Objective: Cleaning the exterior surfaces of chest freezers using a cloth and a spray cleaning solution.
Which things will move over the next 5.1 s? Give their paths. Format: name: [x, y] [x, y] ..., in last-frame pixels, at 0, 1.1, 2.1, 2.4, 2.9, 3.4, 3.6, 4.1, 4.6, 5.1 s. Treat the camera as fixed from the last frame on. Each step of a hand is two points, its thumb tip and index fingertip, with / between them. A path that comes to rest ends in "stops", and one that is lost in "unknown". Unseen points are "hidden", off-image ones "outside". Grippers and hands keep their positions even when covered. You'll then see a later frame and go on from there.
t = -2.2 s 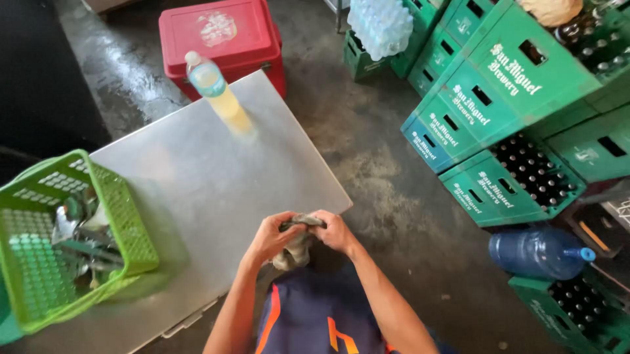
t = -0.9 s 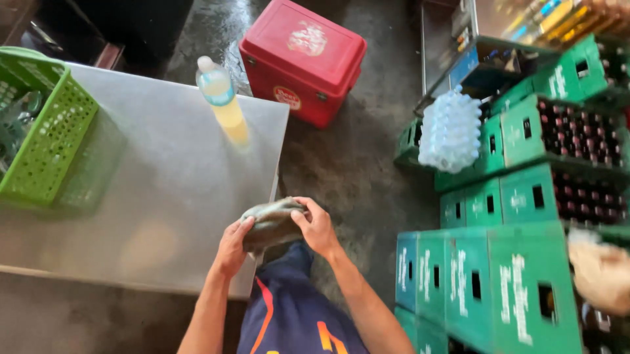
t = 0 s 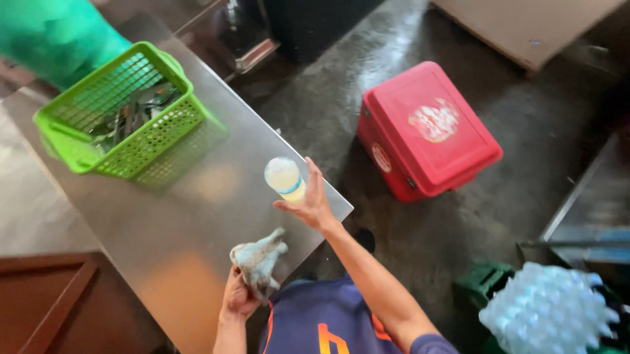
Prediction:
gray and blue striped cloth: [258, 261] [342, 249] [605, 226] [599, 173] outside outside outside outside outside outside
plastic bottle of yellow cleaning solution: [286, 180] [400, 257] outside outside outside outside outside outside outside outside
left hand: [253, 265]/[257, 248] [346, 267]/[345, 243] [610, 227]/[613, 207] [602, 173]/[606, 171] outside outside outside outside outside outside
right hand: [275, 205]/[311, 159] [389, 280]/[398, 243] outside outside outside outside outside outside outside outside

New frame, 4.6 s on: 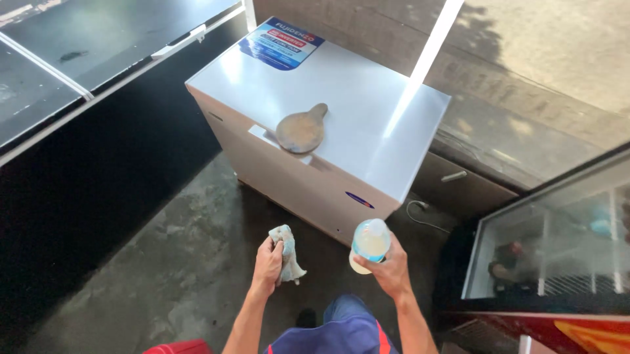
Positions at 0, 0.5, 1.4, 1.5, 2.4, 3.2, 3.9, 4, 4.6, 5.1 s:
gray and blue striped cloth: [286, 254] [282, 182] [302, 167] [307, 168] [281, 297] [203, 312] [94, 248] [79, 257] outside outside
plastic bottle of yellow cleaning solution: [369, 246] [379, 136] [369, 98] [369, 98] hidden hidden hidden hidden hidden hidden
round wooden board with handle: [301, 131] [301, 131] [310, 133] [313, 134] [233, 254] [137, 295] [17, 241] outside outside outside
left hand: [283, 240]/[288, 237] [279, 177]/[264, 162] [302, 148]/[292, 154] [305, 149]/[298, 155] [250, 284]/[234, 280] [167, 312]/[146, 317] [57, 247]/[43, 256] [40, 257]/[31, 264] outside outside
right hand: [354, 256]/[370, 229] [365, 150]/[378, 138] [389, 91]/[422, 66] [400, 85]/[432, 63] [257, 193]/[251, 181] [164, 252]/[158, 270] [46, 201]/[35, 220] [24, 212]/[12, 229] outside outside

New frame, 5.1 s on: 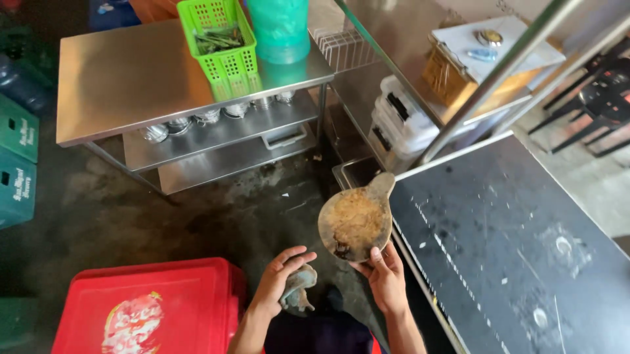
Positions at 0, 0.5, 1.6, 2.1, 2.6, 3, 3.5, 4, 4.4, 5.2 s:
gray and blue striped cloth: [298, 287] [290, 238] [261, 127] [265, 93] [267, 74] [259, 68] [249, 83] [297, 113] [366, 146] [429, 245]
round wooden board with handle: [355, 221] [344, 150] [360, 8] [381, 2] [380, 5] [380, 5] [380, 5] [380, 5] [380, 5] hidden
left hand: [299, 259]/[305, 250] [285, 214]/[287, 209] [255, 109]/[260, 109] [253, 77]/[257, 77] [255, 61]/[261, 60] [254, 63]/[251, 57] [256, 95]/[252, 76] [288, 106]/[292, 99] [362, 131]/[367, 124] [440, 216]/[456, 230]
right hand: [377, 246]/[370, 232] [364, 169]/[358, 159] [365, 23]/[368, 17] [387, 12]/[390, 10] [380, 13]/[400, 2] [268, 66]/[264, 42] [263, 77]/[264, 71] [323, 112]/[327, 113] [392, 147]/[394, 150] [443, 296]/[443, 299]

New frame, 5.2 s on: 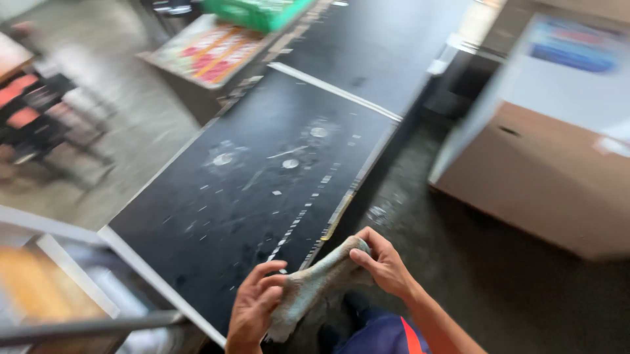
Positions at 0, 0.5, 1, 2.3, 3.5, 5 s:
gray and blue striped cloth: [313, 282] [444, 249] [518, 173] [625, 109] [623, 78] [504, 96]
plastic bottle of yellow cleaning solution: hidden outside outside outside outside [392, 71]
left hand: [279, 288]/[281, 263] [469, 249]/[457, 247] [549, 168]/[531, 172] outside/[628, 100] [624, 62]/[621, 66] [483, 74]/[478, 72]
right hand: [353, 252]/[352, 248] [481, 223]/[486, 220] [626, 207]/[621, 204] outside outside [410, 68]/[414, 39]

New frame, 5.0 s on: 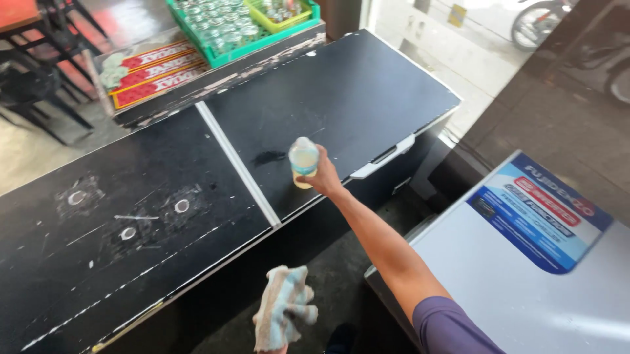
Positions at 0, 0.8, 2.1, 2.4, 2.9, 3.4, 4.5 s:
gray and blue striped cloth: [282, 306] [488, 321] outside outside outside [550, 349] outside
plastic bottle of yellow cleaning solution: [304, 162] [286, 162] stops
left hand: [270, 262]/[287, 249] [513, 328]/[527, 317] outside outside outside outside/[546, 322] outside
right hand: [297, 176]/[318, 143] [510, 322]/[520, 307] outside outside outside [499, 347]/[539, 325] outside

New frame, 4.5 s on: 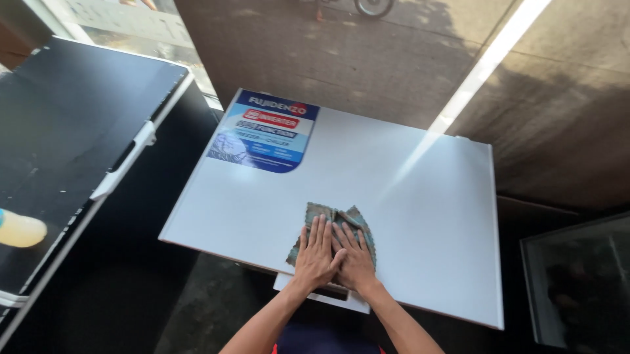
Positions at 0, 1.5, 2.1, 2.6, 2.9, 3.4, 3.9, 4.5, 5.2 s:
gray and blue striped cloth: [333, 241] [391, 150] [465, 154] [467, 175] [463, 196] [380, 190] [326, 208] [405, 226] [468, 155]
left hand: [344, 251]/[326, 222] [401, 153]/[385, 134] [478, 159]/[468, 139] [478, 185]/[472, 163] [466, 206]/[464, 183] [377, 195]/[374, 173] [327, 217]/[311, 194] [413, 241]/[402, 211] [474, 164]/[460, 142]
right hand: [329, 257]/[327, 229] [389, 161]/[389, 140] [455, 165]/[468, 146] [455, 190]/[472, 171] [442, 213]/[463, 190] [360, 206]/[377, 176] [317, 228]/[318, 198] [392, 246]/[406, 219] [452, 169]/[469, 146]

